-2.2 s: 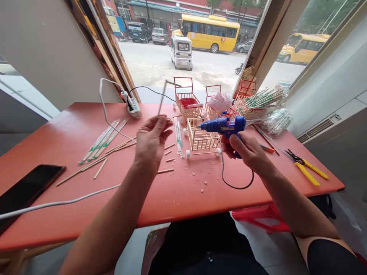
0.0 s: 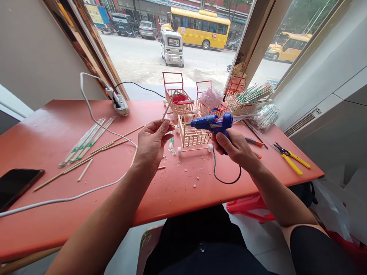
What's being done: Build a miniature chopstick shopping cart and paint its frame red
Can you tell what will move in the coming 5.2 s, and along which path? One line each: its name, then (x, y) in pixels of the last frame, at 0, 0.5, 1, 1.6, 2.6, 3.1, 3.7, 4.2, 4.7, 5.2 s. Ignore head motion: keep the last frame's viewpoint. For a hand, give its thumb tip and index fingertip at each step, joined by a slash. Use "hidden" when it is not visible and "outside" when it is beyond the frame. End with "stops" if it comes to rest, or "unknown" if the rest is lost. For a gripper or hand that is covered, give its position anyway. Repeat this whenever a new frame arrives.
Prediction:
right hand: (215, 132)/(218, 148) (214, 131)/(219, 147) (214, 131)/(220, 146) (214, 132)/(222, 146) (211, 133)/(220, 145) (210, 129)/(221, 142) (210, 130)/(220, 142) stops

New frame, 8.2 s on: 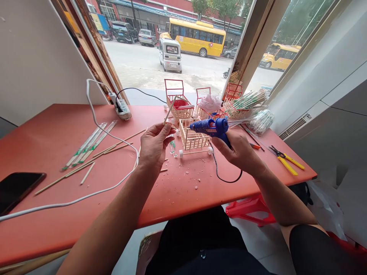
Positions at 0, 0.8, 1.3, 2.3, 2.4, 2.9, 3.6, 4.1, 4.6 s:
blue hot glue gun: (213, 128) (216, 128) (212, 127) (213, 132) (213, 132) (218, 125) (233, 91) (209, 91) (211, 87)
glued chopstick handle frame: (172, 105) (171, 102) (170, 103) (170, 102) (170, 102) (169, 102) (165, 98) (162, 97) (166, 80)
left hand: (174, 122)/(168, 124) (173, 121)/(167, 123) (172, 121)/(167, 123) (171, 120)/(166, 123) (171, 120)/(166, 123) (170, 121)/(166, 123) (167, 119)/(162, 121) (164, 117)/(160, 120) (168, 114)/(166, 115)
right hand: (210, 137)/(220, 144) (213, 138)/(226, 148) (209, 138)/(219, 145) (211, 141)/(213, 149) (210, 141)/(212, 151) (217, 134)/(211, 143) (228, 107)/(209, 111) (209, 107)/(210, 94) (205, 105)/(200, 99)

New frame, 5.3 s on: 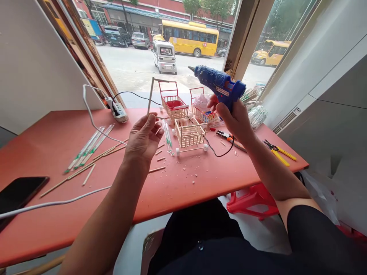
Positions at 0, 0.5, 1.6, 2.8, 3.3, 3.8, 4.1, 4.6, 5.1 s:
blue hot glue gun: (221, 86) (244, 88) (242, 134) stops
glued chopstick handle frame: (153, 88) (144, 91) (176, 94) (190, 115) stops
left hand: (156, 115)/(154, 115) (149, 116)/(145, 116) (170, 116)/(164, 116) (183, 120)/(183, 120) stops
right hand: (213, 101)/(206, 96) (237, 107)/(240, 95) (245, 133)/(248, 125) (204, 115)/(202, 117) stops

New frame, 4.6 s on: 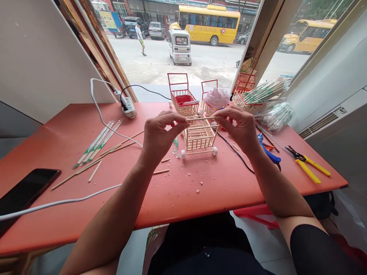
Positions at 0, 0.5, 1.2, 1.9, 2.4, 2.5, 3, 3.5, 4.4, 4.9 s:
left hand: (189, 124)/(188, 124) (188, 124)/(187, 124) (189, 125)/(188, 125) (182, 132)/(179, 130) (193, 135)/(189, 135) (193, 135)/(190, 135) (194, 137)/(190, 136) (192, 134)/(186, 132) (189, 127)/(189, 127) (189, 126)/(189, 128)
right hand: (214, 117)/(211, 120) (214, 118)/(211, 121) (214, 119)/(210, 120) (212, 119)/(208, 121) (211, 120)/(207, 120) (210, 119)/(207, 120) (208, 119)/(205, 120) (209, 119)/(205, 122) (208, 120)/(204, 122) (205, 120)/(200, 122)

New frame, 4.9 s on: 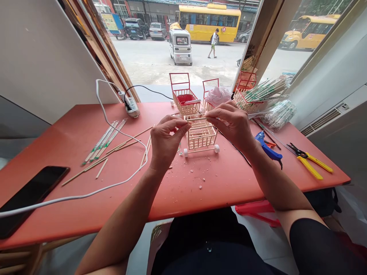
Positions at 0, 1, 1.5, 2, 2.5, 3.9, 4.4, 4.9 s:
glued chopstick handle frame: (195, 120) (190, 122) (189, 122) (186, 120) (188, 123) stops
left hand: (191, 124)/(191, 125) (192, 122)/(192, 124) (192, 123)/(191, 124) (187, 125)/(187, 119) (193, 135)/(192, 135) stops
right hand: (207, 118)/(202, 119) (192, 121)/(189, 121) (187, 120)/(189, 123) (186, 117)/(189, 123) (188, 117)/(190, 125) (187, 122)/(190, 129) stops

